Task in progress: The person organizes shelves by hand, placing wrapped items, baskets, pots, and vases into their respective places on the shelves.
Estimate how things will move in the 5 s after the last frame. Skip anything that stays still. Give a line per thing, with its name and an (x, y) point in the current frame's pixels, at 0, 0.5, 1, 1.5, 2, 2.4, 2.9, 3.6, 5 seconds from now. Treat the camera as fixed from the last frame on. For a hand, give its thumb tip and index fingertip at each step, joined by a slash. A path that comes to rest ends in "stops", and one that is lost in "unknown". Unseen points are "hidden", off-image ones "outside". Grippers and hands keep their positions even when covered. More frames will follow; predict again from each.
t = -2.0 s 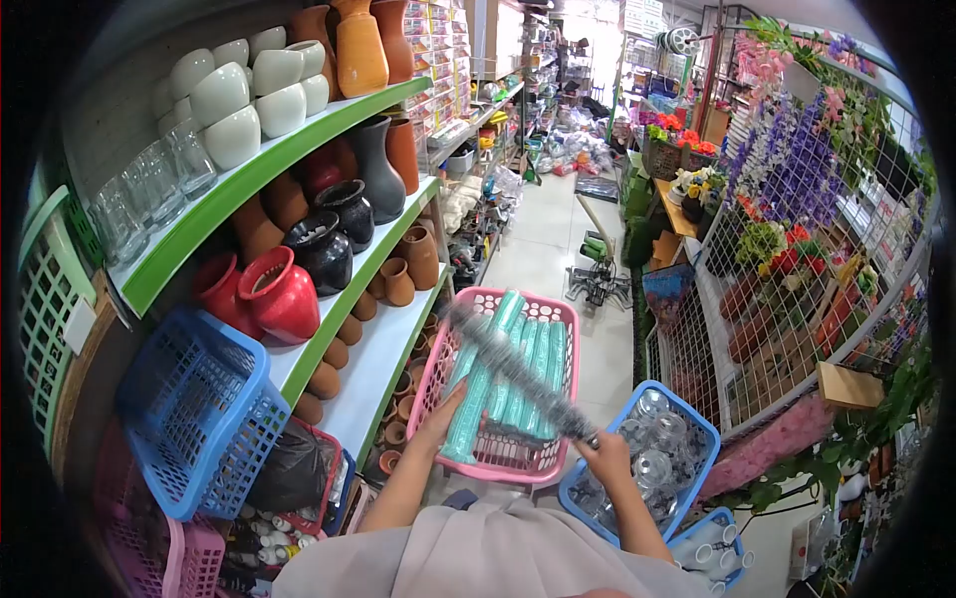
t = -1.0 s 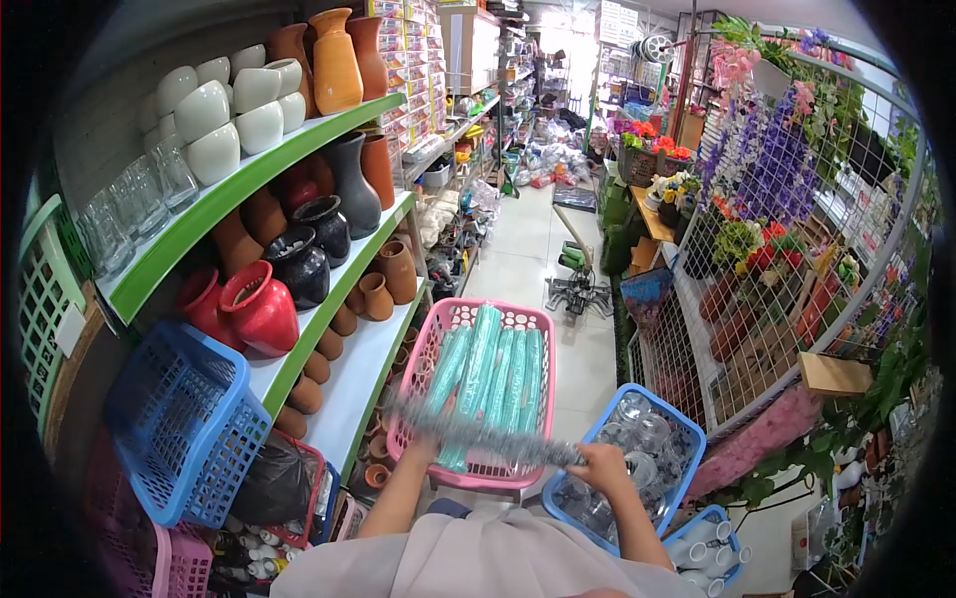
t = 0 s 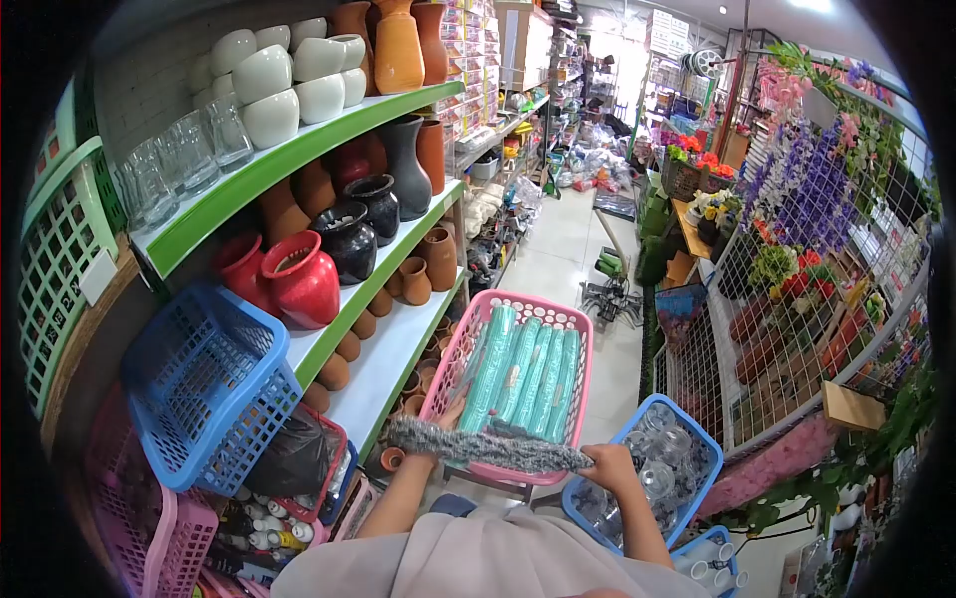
gray fluffy duster: (490, 448) (555, 349) (520, 362) (527, 386) stops
wrapped teal bundle: (484, 377) (478, 398) (441, 410) (392, 442) outside hidden hidden hidden hidden
left hand: (464, 401)/(479, 397) (459, 410)/(467, 393) (426, 425)/(430, 406) (398, 476)/(378, 435) outside unknown
right hand: (573, 469)/(583, 455) (579, 428)/(594, 422) (558, 416)/(557, 397) (429, 481)/(428, 466) outside outside unknown

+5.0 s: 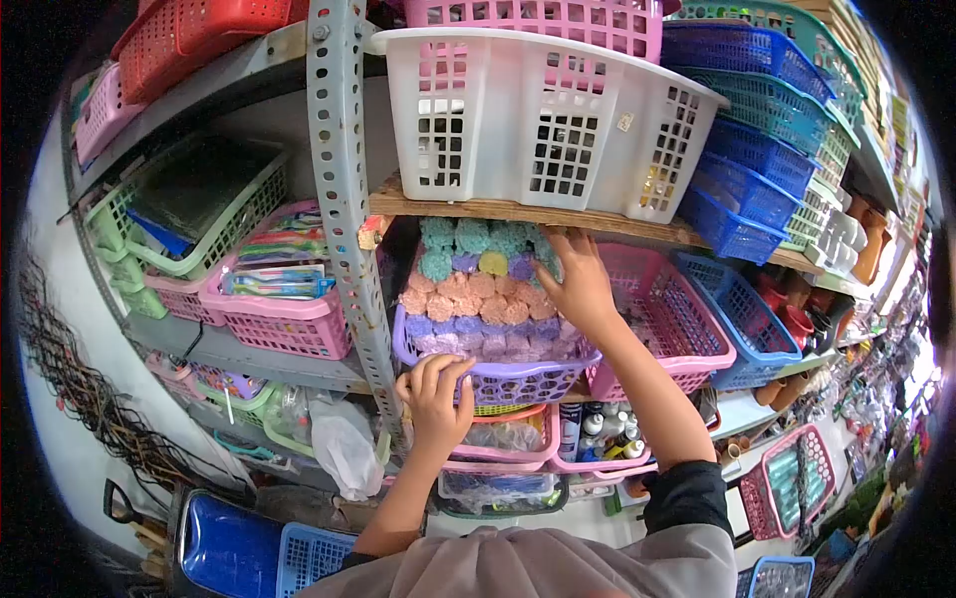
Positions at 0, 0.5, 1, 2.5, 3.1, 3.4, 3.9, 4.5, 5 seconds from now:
gray fluffy duster: (802, 483) (802, 483) (802, 483) (809, 470) (812, 467) (838, 467) (835, 462) (820, 464) (790, 466)
wrapped teal bundle: hidden hidden hidden (794, 466) (795, 464) (817, 449) (817, 448) (816, 438) (821, 439)
left hand: (468, 383)/(470, 364) (493, 377)/(498, 362) (734, 491)/(743, 490) (777, 475)/(787, 461) (785, 471)/(788, 458) (807, 446)/(807, 456) (808, 440)/(806, 461) (806, 431)/(803, 451) (809, 434)/(805, 452)
right hand: (541, 263)/(543, 224) (634, 423)/(638, 410) (737, 517)/(737, 511) (798, 514)/(803, 507) (800, 512)/(808, 509) (817, 503)/(821, 507) (816, 503)/(815, 514) (811, 506)/(809, 519) (809, 509)/(809, 521)

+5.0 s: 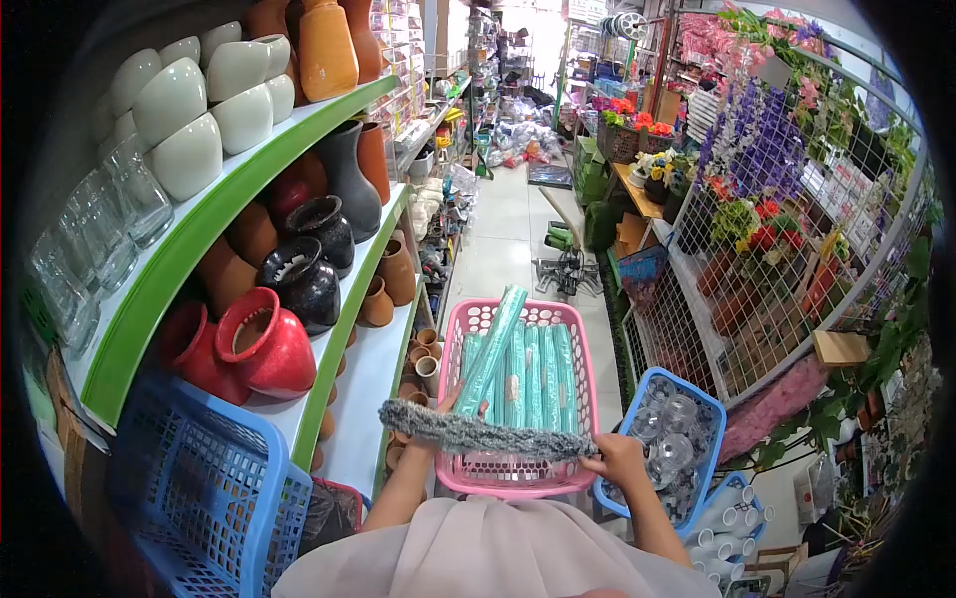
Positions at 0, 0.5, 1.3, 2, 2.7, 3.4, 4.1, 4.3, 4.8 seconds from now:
gray fluffy duster: (487, 435) (552, 346) (497, 426) (505, 391) (494, 392) (537, 376) (524, 407) stops
wrapped teal bundle: (488, 359) (482, 371) (484, 362) (481, 366) (484, 373) (470, 393) (460, 454) (445, 502) outside
left hand: (460, 389)/(485, 400) (462, 383)/(482, 380) (455, 374)/(488, 381) (457, 379)/(488, 390) (458, 388)/(475, 378) (447, 408)/(458, 390) (473, 489)/(437, 446) (490, 535)/(465, 499) outside
right hand: (585, 448)/(603, 445) (594, 437)/(610, 438) (583, 458)/(598, 448) (585, 443)/(596, 435) (570, 447)/(581, 439) (581, 433)/(589, 416) (544, 483)/(542, 478) (525, 536)/(518, 526) outside

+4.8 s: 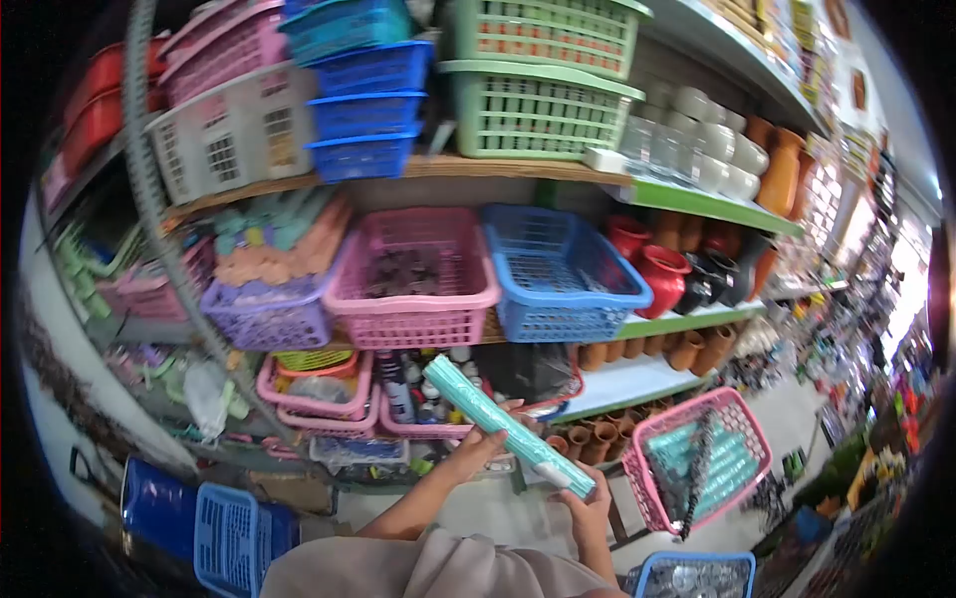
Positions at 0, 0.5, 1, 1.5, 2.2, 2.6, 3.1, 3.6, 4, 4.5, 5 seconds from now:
wrapped teal bundle: (508, 428) (322, 371) (202, 279) (221, 253) (177, 248) (177, 239) (189, 227) (193, 223) (205, 220) (207, 220) (216, 216)
left hand: (507, 430)/(518, 404) (286, 392)/(307, 372) (207, 267)/(201, 244) (235, 231)/(222, 214) (240, 242)/(227, 218) (238, 245)/(226, 221) (234, 242)/(220, 218) (233, 244)/(218, 220) (234, 240)/(227, 218) (222, 242)/(215, 229) (223, 237)/(222, 226)
right hand: (559, 490)/(574, 465) (399, 423)/(416, 391) (228, 331)/(205, 306) (235, 301)/(229, 278) (189, 281)/(162, 258) (183, 264)/(165, 251) (188, 245)/(175, 230) (194, 246)/(180, 226) (206, 237)/(200, 225) (215, 237)/(207, 222) (257, 316)/(237, 293)

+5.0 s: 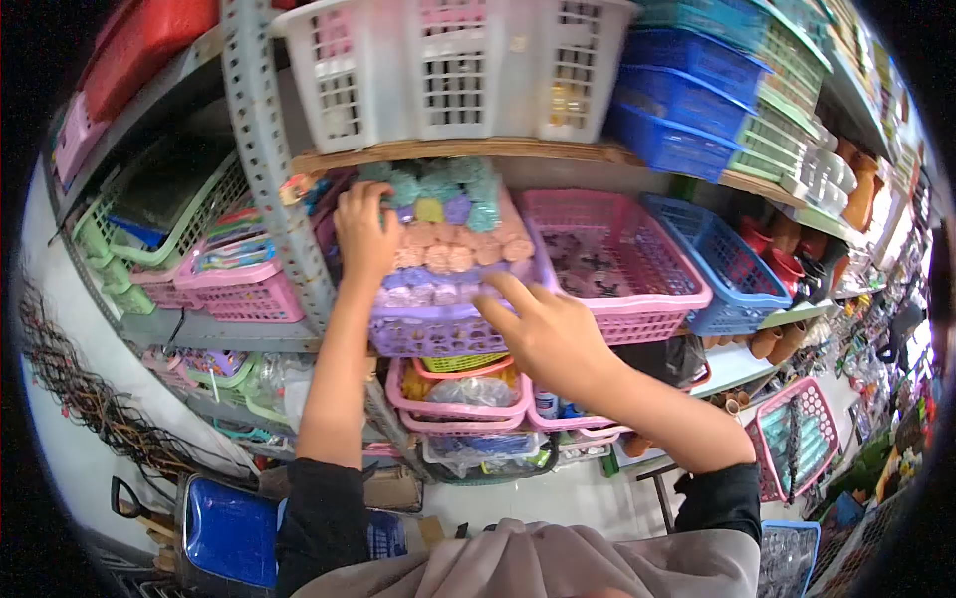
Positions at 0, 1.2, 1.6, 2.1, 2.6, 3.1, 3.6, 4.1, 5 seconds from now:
gray fluffy duster: (793, 446) (805, 438) (842, 423) (839, 439) (814, 417) (826, 421) (791, 431) (837, 430) (815, 425)
wrapped teal bundle: hidden hidden (803, 430) (799, 431) (815, 401) (814, 405) (821, 405) (815, 406) (808, 400)
left hand: (386, 208)/(387, 193) (791, 440)/(793, 439) (791, 436)/(789, 431) (792, 439)/(783, 437) (799, 407)/(801, 414) (802, 399)/(802, 419) (808, 401)/(809, 417) (808, 398)/(809, 416) (796, 397)/(794, 417)
right hand: (518, 329)/(486, 298) (784, 483)/(796, 482) (801, 477)/(811, 479) (804, 482)/(804, 491) (809, 471)/(811, 481) (817, 473)/(818, 483) (803, 482)/(809, 485) (816, 480)/(818, 489) (813, 472)/(814, 484)

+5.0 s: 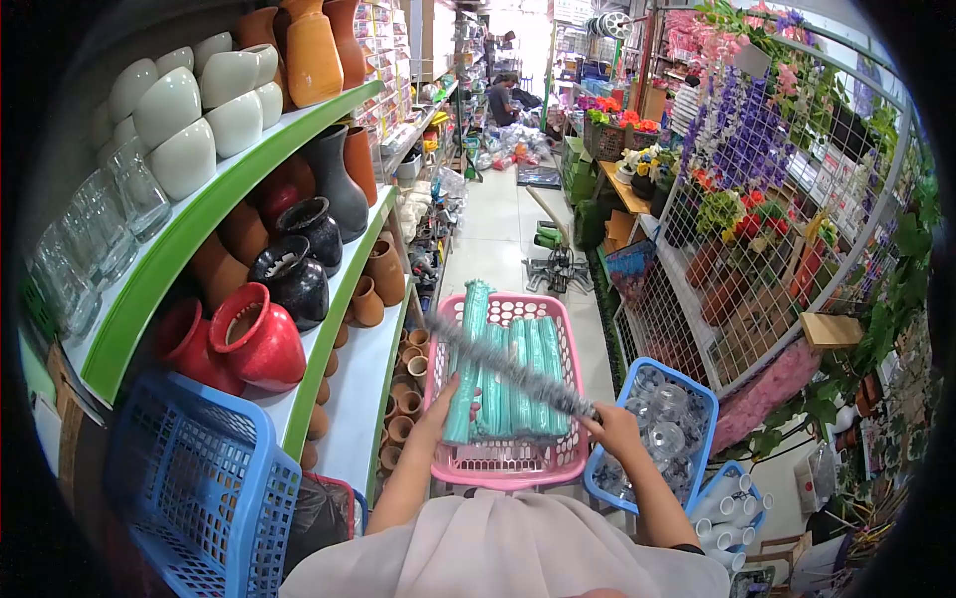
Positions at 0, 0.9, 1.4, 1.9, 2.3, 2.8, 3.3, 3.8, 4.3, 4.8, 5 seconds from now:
gray fluffy duster: (511, 369) (491, 416) (529, 343) (487, 417) (542, 366) (532, 389) (524, 392) stops
wrapped teal bundle: (466, 360) (475, 368) (468, 373) (474, 368) (466, 376) (463, 418) (503, 554) outside hidden hidden hidden
left hand: (449, 376)/(474, 386) (440, 379)/(465, 381) (452, 376)/(478, 382) (446, 377)/(458, 371) (441, 391)/(448, 374) (452, 440)/(447, 417) outside/(467, 570) outside unknown
right hand: (576, 423)/(593, 419) (573, 439)/(584, 424) (579, 414)/(592, 415) (572, 437)/(581, 426) (578, 407)/(590, 396) (544, 435)/(549, 420) (516, 484)/(509, 454) outside/(407, 597) unknown

